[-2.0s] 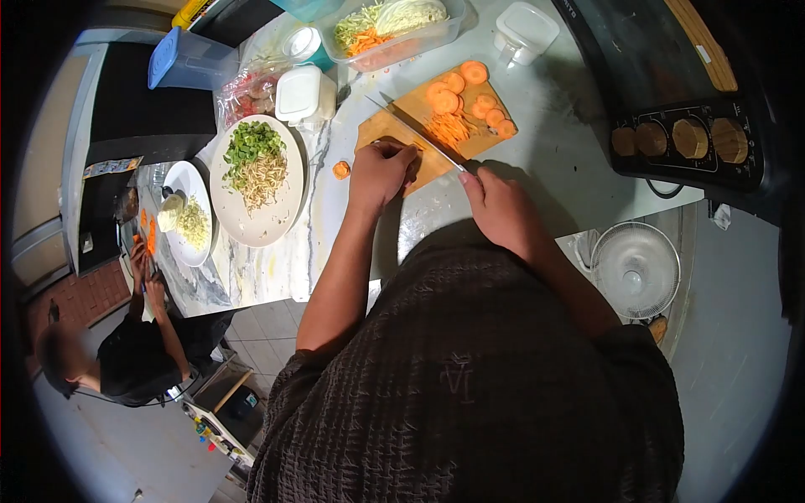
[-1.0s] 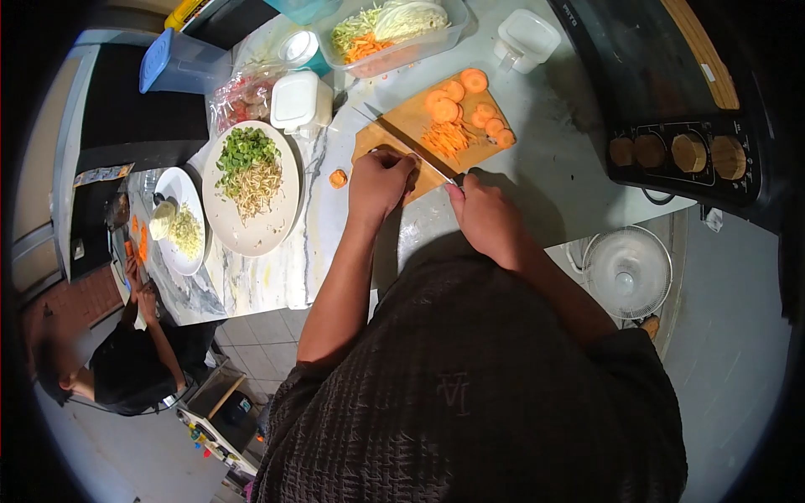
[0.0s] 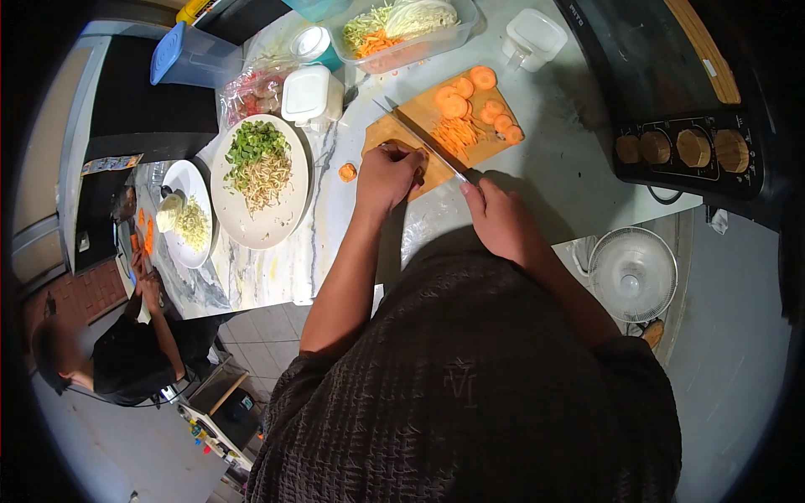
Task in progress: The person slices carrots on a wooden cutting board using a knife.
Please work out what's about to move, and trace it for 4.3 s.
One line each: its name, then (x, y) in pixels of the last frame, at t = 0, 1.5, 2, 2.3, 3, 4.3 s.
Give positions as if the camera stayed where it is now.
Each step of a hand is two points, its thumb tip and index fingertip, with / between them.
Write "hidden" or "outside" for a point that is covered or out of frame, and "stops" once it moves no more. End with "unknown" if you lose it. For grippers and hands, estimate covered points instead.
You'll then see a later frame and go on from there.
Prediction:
kitchen knife: (428, 148) (422, 148) (431, 142) (426, 147) (422, 148) (466, 150)
left hand: (422, 153)/(419, 162) (420, 155)/(418, 166) (420, 156)/(416, 167) (420, 153)/(416, 167) (421, 152)/(416, 166) (414, 140)/(395, 144)
right hand: (467, 186)/(482, 202) (457, 190)/(474, 199) (466, 184)/(480, 197) (462, 187)/(477, 201) (457, 186)/(473, 196) (496, 183)/(517, 181)

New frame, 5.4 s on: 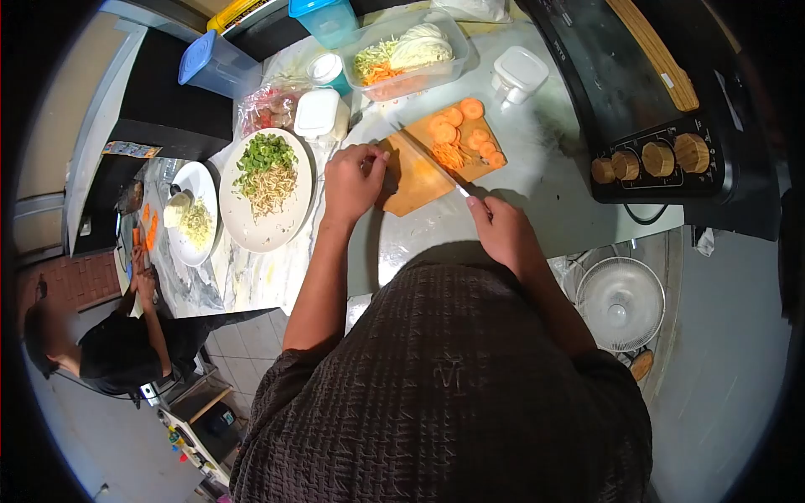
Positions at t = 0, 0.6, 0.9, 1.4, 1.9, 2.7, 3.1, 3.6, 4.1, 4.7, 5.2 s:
kitchen knife: (438, 166) (470, 138) (496, 134) (509, 127) (534, 145) (513, 144) (471, 165) (454, 176) (422, 178) stops
small carrot piece: (386, 153) (364, 159) (397, 159) (418, 151) hidden hidden hidden hidden hidden hidden hidden
round carrot slice: hidden hidden hidden hidden hidden (421, 136) (406, 168) (415, 174) (412, 175) (413, 177) (415, 182)
left hand: (381, 155)/(375, 155) (360, 164)/(357, 161) (394, 167)/(389, 162) (414, 159)/(408, 152) (477, 144)/(485, 128) (412, 136)/(411, 132) (399, 166)/(400, 160) (407, 174)/(399, 180) (392, 170)/(393, 183) (402, 160)/(403, 184) (408, 160)/(412, 185)
right hand: (472, 200)/(487, 220) (498, 183)/(509, 187) (517, 183)/(528, 177) (526, 176)/(537, 174) (544, 195)/(552, 198) (527, 198)/(536, 199) (486, 205)/(495, 206) (472, 210)/(481, 222) (457, 212)/(468, 218) (451, 213)/(466, 219) (448, 215)/(466, 218)

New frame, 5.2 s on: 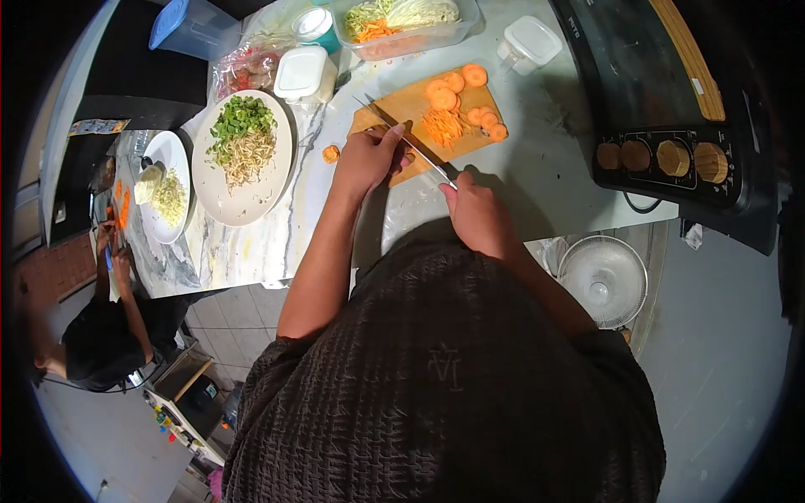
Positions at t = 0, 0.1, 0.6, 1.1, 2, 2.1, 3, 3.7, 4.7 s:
kitchen knife: (414, 148) (413, 147) (412, 144) (432, 145) (444, 133) (442, 132) (421, 137) stops
left hand: (401, 127)/(404, 153) (401, 125)/(405, 153) (399, 124)/(405, 152) (398, 144)/(384, 146) (408, 141)/(393, 145) (408, 141)/(390, 149) (407, 137)/(398, 148) stops
right hand: (443, 188)/(461, 192) (442, 188)/(460, 193) (442, 186)/(461, 191) (459, 189)/(475, 202) (471, 187)/(484, 205) (470, 184)/(484, 203) (451, 181)/(464, 197) (447, 176)/(459, 192) (442, 178)/(458, 190)

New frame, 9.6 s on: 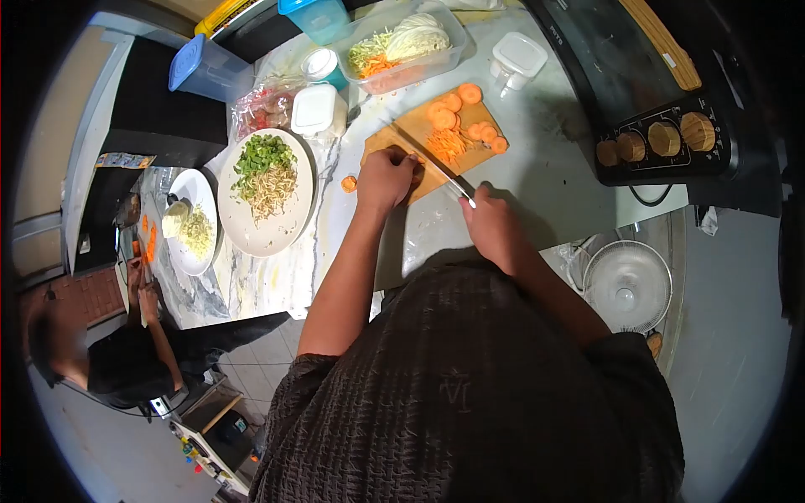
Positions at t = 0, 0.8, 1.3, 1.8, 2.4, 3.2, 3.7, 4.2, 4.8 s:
kitchen knife: (433, 166) (460, 155) (471, 168) (469, 165) (470, 161) (463, 155) (461, 147) (459, 155) (444, 159)
round carrot slice: (416, 160) (412, 158) hidden hidden hidden (411, 176) (411, 176) (411, 176) (420, 161)
left hand: (414, 158)/(410, 169) (416, 155)/(410, 164) (429, 135)/(411, 134) (446, 141)/(425, 129) (458, 153)/(437, 133) (379, 147)/(402, 141) (356, 173)/(366, 175) (377, 157)/(374, 176) (414, 161)/(405, 163)
right hand: (462, 201)/(480, 204) (488, 194)/(512, 197) (497, 200)/(520, 199) (496, 195)/(517, 192) (493, 193)/(514, 189) (491, 192)/(510, 196) (492, 191)/(508, 199) (484, 193)/(500, 205) (477, 192)/(490, 213)

